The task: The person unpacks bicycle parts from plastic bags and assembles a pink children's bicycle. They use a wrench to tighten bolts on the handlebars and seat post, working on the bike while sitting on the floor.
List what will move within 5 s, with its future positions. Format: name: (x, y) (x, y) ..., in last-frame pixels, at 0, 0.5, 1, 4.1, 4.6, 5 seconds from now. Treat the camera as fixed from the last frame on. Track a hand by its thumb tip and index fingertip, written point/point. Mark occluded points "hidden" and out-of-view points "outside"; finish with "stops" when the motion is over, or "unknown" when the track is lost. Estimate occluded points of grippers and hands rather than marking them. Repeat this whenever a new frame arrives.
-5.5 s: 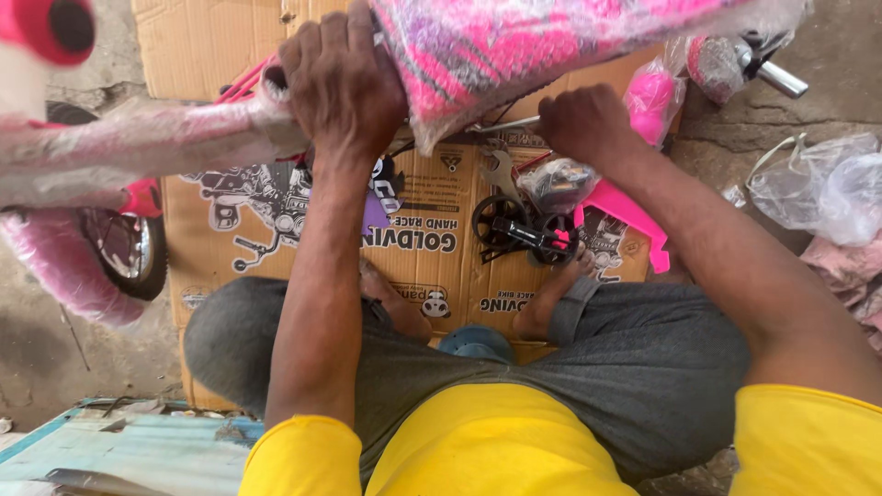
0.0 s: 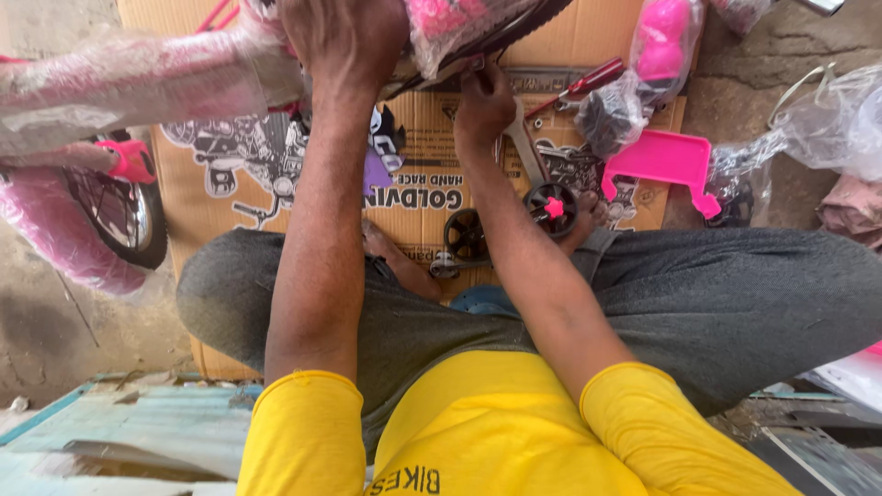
large flat open-ended wrench: (526, 152) (526, 152) (526, 152) (544, 89) (548, 119) (546, 118)
right hand: (468, 63)/(482, 52) (466, 66)/(482, 57) (473, 72)/(483, 72) (511, 104)/(520, 88) (518, 136)/(522, 125) (515, 140)/(520, 123)

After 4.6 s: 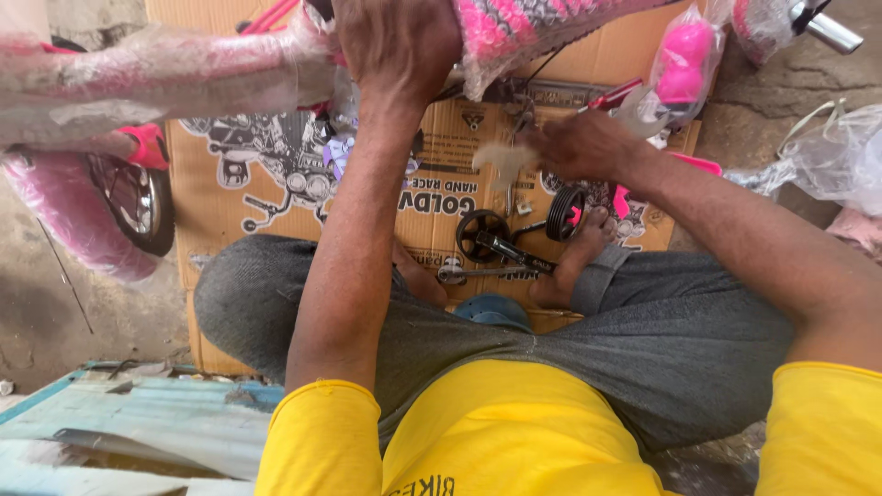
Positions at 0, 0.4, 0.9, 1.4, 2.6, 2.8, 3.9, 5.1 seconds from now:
large flat open-ended wrench: (572, 138) (570, 137) (546, 158) stops
left hand: outside/(424, 13) outside/(424, 18) outside/(423, 11) outside/(424, 15) outside/(421, 18) outside/(419, 20) outside/(416, 19) (416, 1)/(419, 31)
right hand: (537, 151)/(541, 140) (533, 155)/(538, 137) (505, 103)/(515, 90) (517, 70)/(493, 83) (499, 86)/(506, 72) (503, 89)/(513, 71) (518, 79)/(509, 82) (508, 81)/(511, 73)

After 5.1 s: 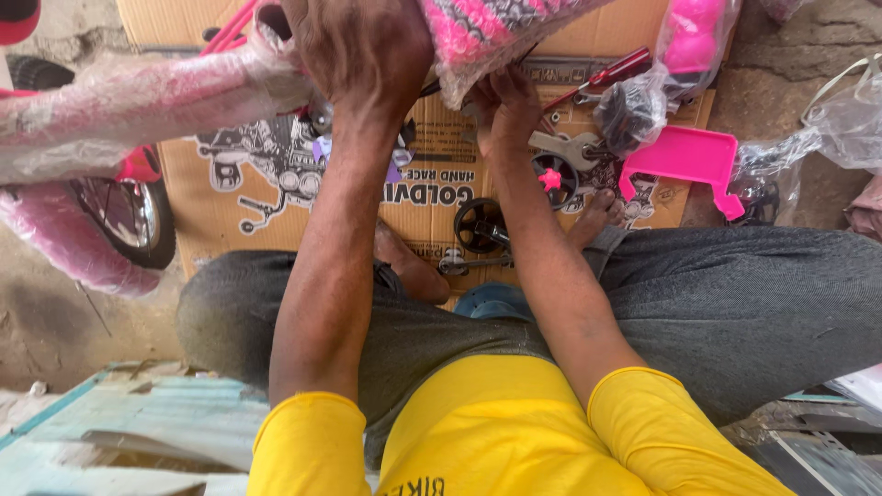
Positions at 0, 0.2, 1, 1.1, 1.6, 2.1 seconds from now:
large flat open-ended wrench: (539, 142) (539, 142) (554, 127) (563, 119) (571, 106) (575, 77)
right hand: (496, 61)/(499, 51) (496, 62)/(498, 55) (548, 140)/(550, 124) (550, 139)/(561, 121) (539, 130)/(558, 107) (545, 118)/(566, 105)

